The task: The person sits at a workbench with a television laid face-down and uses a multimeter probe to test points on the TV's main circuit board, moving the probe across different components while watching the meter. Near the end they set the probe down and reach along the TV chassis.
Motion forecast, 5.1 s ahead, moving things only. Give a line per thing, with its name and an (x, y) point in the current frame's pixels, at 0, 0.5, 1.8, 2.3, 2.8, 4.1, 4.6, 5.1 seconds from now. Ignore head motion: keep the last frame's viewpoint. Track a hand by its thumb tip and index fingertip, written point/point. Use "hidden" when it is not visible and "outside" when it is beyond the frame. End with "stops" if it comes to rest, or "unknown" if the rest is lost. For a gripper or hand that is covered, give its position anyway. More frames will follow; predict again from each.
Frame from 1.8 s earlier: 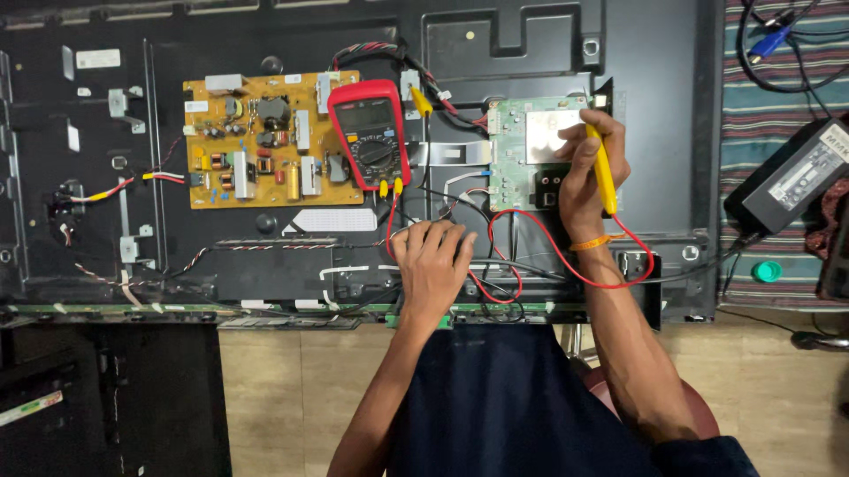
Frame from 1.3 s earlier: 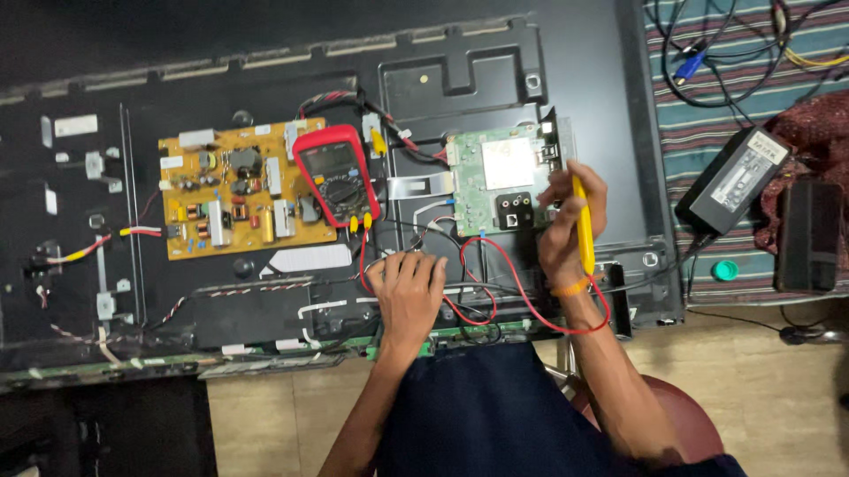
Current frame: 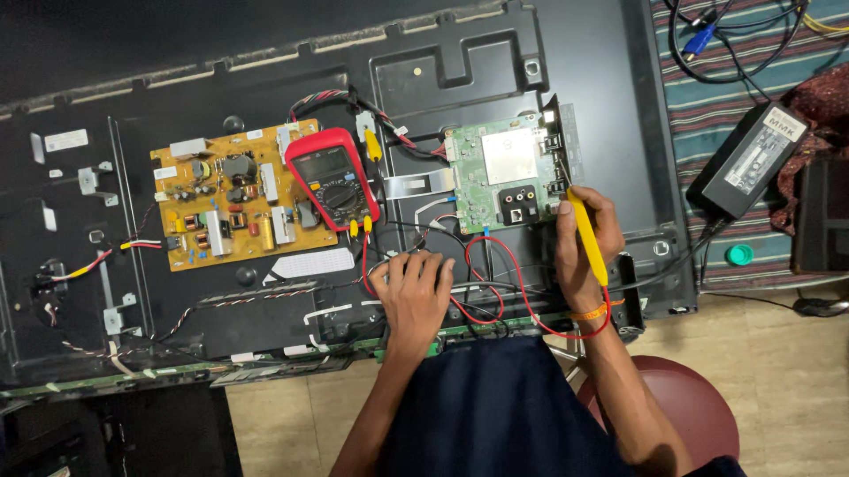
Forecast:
yellow multimeter probe with red lead: (588, 238) (580, 233) (550, 185) (549, 173) stops
right hand: (569, 203)/(577, 190) (561, 199)/(569, 186) (531, 168)/(542, 158) (531, 161)/(540, 150) stops

